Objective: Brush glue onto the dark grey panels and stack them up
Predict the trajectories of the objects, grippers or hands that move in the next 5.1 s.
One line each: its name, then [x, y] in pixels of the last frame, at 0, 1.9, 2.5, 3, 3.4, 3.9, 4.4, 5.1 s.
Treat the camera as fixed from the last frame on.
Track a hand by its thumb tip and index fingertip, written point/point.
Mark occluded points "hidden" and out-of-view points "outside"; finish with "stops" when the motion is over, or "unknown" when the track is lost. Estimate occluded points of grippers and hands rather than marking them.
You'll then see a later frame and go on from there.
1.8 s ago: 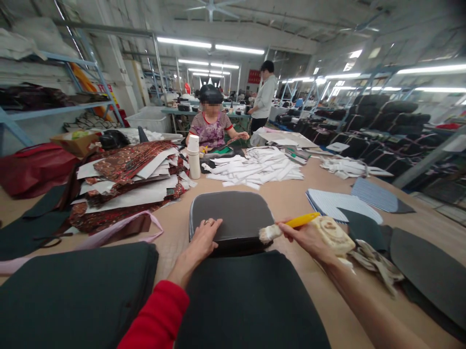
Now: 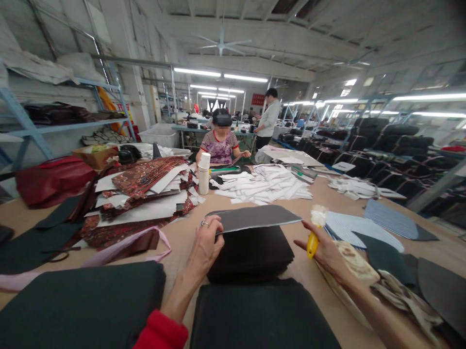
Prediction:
yellow-handled glue brush: [315, 232] outside outside outside outside outside outside outside
dark grey panel: [253, 217] [327, 270] [325, 288] [302, 316] [282, 344] outside outside outside
left hand: [215, 237]/[223, 233] outside/[206, 339] outside outside/[233, 344] outside/[195, 338] outside/[195, 337] outside/[198, 334] outside/[200, 335]
right hand: [297, 241]/[302, 223] outside/[434, 312] outside/[434, 337] outside/[395, 335] outside outside/[347, 348] outside/[344, 347] outside

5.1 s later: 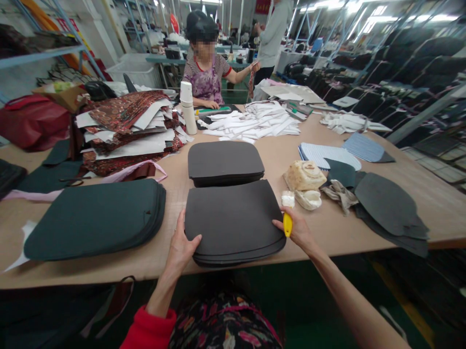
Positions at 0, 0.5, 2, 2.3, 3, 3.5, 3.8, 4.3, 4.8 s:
yellow-handled glue brush: [288, 213] [288, 212] hidden [293, 220] [292, 211] [293, 211] [295, 209] [265, 211] [266, 211]
dark grey panel: [233, 219] [234, 218] [233, 220] [234, 212] [250, 197] [249, 197] [246, 200] [236, 220] [226, 224]
left hand: [201, 233]/[184, 208] [200, 230]/[188, 207] [231, 214]/[238, 206] [255, 192]/[259, 188] [261, 183]/[261, 186] [260, 184]/[261, 187] [257, 186]/[260, 181] [236, 216]/[236, 198] [192, 224]/[194, 209]

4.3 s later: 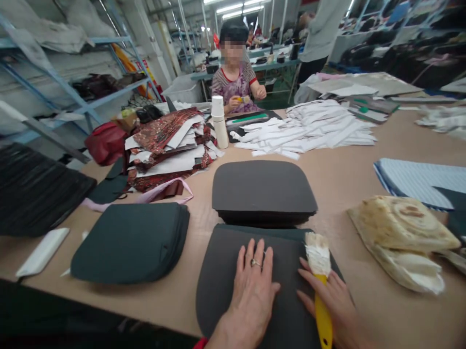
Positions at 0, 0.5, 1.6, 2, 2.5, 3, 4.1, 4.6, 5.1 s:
yellow-handled glue brush: [320, 283] [322, 283] [320, 284] [322, 283] [320, 284] [315, 284] [292, 265] [286, 257] [226, 248]
dark grey panel: [269, 291] [256, 293] [253, 295] [251, 290] [250, 289] [248, 289] [246, 278] stops
left hand: [269, 285]/[271, 253] [209, 276]/[213, 256] [208, 260]/[202, 236] [204, 256]/[197, 236] [203, 255]/[199, 236] [202, 253]/[208, 251] [256, 278]/[249, 246] [154, 271]/[151, 250] [136, 273]/[144, 260]
right hand: [302, 290]/[299, 275] [300, 284]/[301, 270] [300, 287]/[300, 272] [301, 288]/[301, 273] [299, 289]/[300, 268] [294, 287]/[296, 266] [281, 271]/[283, 258] [271, 268]/[271, 255] unknown

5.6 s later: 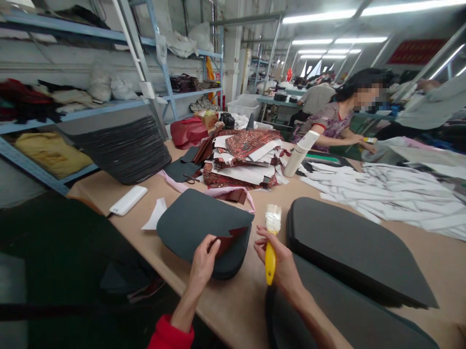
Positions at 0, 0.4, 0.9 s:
yellow-handled glue brush: [272, 242] [262, 233] [312, 236]
dark green panel with red-brown underside: [202, 224] [201, 228] [233, 259]
left hand: [220, 240]/[221, 246] [223, 242]/[223, 238] [229, 238]/[237, 230]
right hand: [258, 247]/[255, 236] [247, 234]/[247, 230] [283, 233]/[285, 228]

